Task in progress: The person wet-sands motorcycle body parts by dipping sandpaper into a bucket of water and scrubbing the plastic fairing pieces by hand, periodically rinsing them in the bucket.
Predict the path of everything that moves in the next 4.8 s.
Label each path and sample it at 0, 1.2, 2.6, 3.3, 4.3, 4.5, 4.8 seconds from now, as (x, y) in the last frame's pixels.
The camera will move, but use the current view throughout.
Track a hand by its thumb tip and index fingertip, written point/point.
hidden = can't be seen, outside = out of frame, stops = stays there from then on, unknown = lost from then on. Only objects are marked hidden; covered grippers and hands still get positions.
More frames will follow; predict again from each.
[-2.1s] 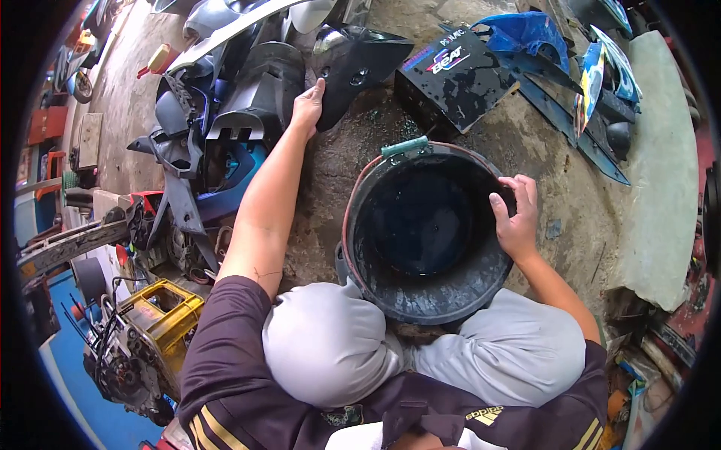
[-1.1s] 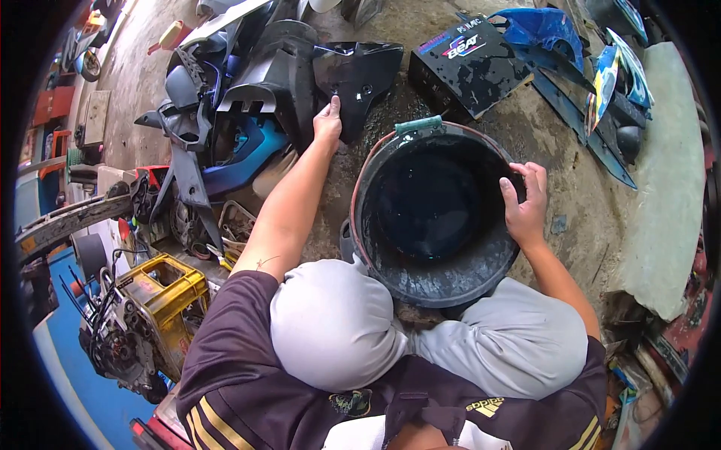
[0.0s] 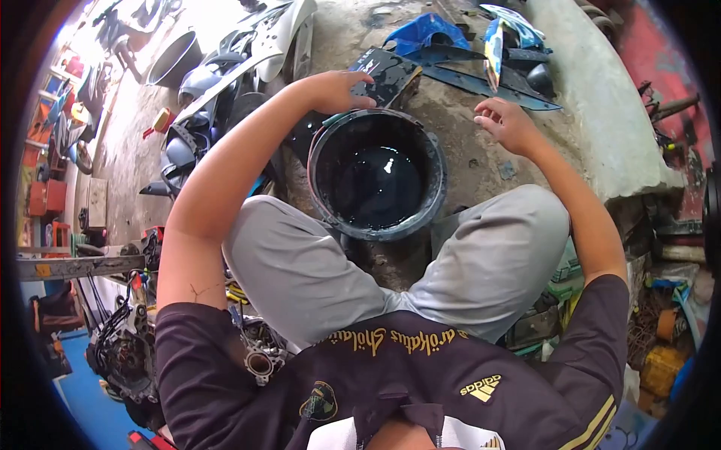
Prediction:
blue motorcycle cowl with red graphic: (428, 33) (428, 33) (425, 35) (437, 41) (406, 82) (386, 94) (383, 123)
left hand: (373, 106)/(370, 80) (383, 76)/(375, 63) (403, 54)/(394, 49) (430, 42)/(410, 42) (357, 126)/(364, 73) (331, 143)/(350, 105) (327, 164)/(349, 138)
right hand: (478, 121)/(479, 114) (450, 108)/(451, 96) (438, 40)/(437, 43) (460, 54)/(453, 54) (438, 118)/(435, 135) (400, 172)/(413, 157) (420, 216)/(412, 181)

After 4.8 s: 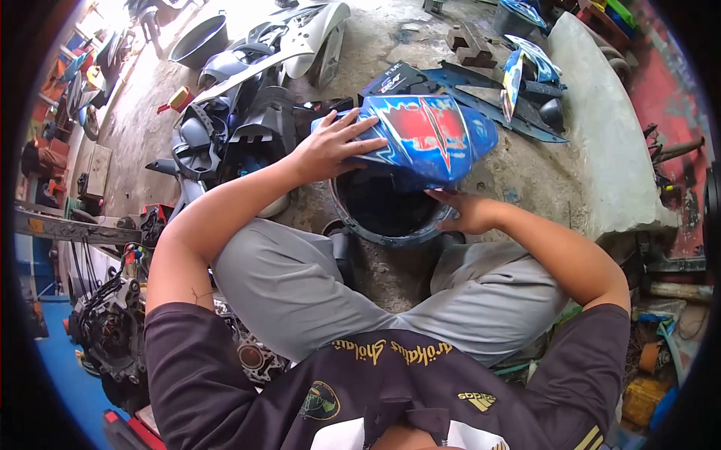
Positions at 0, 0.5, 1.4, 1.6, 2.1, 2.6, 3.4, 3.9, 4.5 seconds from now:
blue motorcycle cowl with red graphic: (417, 135) (401, 136) (403, 162) (400, 181) (399, 178) (410, 160) (405, 159) (400, 159) (396, 152)
left hand: (358, 166)/(386, 143) (345, 171)/(367, 141) (340, 161)/(357, 125) (336, 160)/(336, 135) (337, 143)/(328, 127) (344, 123)/(326, 99) (361, 138)/(354, 94) (360, 188)/(409, 133) (357, 167)/(384, 106)
right hand: (438, 226)/(432, 193) (478, 155)/(475, 154) (469, 159)/(480, 127) (466, 174)/(477, 150) (459, 168)/(465, 155) (469, 123)/(477, 135) (446, 124)/(457, 140) (447, 124)/(463, 129) (443, 125)/(448, 117)

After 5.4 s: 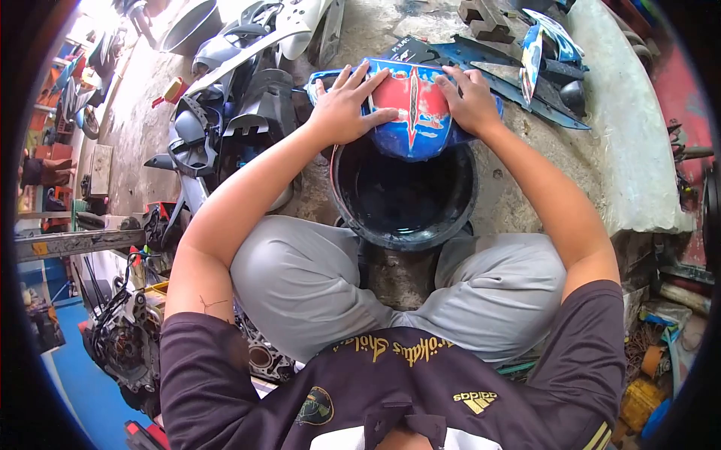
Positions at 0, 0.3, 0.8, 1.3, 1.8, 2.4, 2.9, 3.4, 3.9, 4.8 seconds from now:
blue motorcycle cowl with red graphic: (410, 106) (409, 105) (408, 115) (406, 121) (411, 114) (412, 105) (413, 102) (412, 103) (412, 112) (409, 133)
small dark gray sandpaper piece: hidden hidden hidden hidden hidden hidden hidden (392, 203) (417, 200) (449, 184)
left hand: (395, 117)/(385, 72) (394, 118)/(383, 72) (369, 145)/(369, 81) (318, 151)/(347, 97) (383, 143)/(388, 76) (375, 122)/(379, 77) (369, 113)/(374, 75) (394, 109)/(375, 72) (392, 122)/(373, 77) (383, 151)/(381, 81)
right hand: (436, 82)/(447, 67) (434, 103)/(446, 74) (461, 160)/(443, 93) (464, 163)/(443, 101) (472, 151)/(451, 106) (434, 190)/(433, 183) (406, 211)/(407, 210) (405, 207)/(399, 204) (431, 198)/(422, 193) (459, 178)/(457, 166)

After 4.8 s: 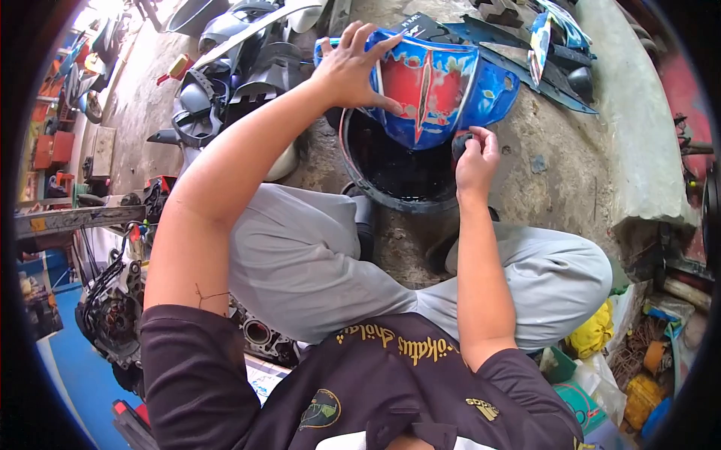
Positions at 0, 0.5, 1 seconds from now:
small dark gray sandpaper piece: (462, 145) (468, 98) (456, 87)
left hand: (396, 107)/(395, 38) (401, 91)/(400, 35) (409, 88)/(399, 30)
right hand: (472, 139)/(470, 127) (469, 80)/(474, 76) (438, 85)/(456, 72)

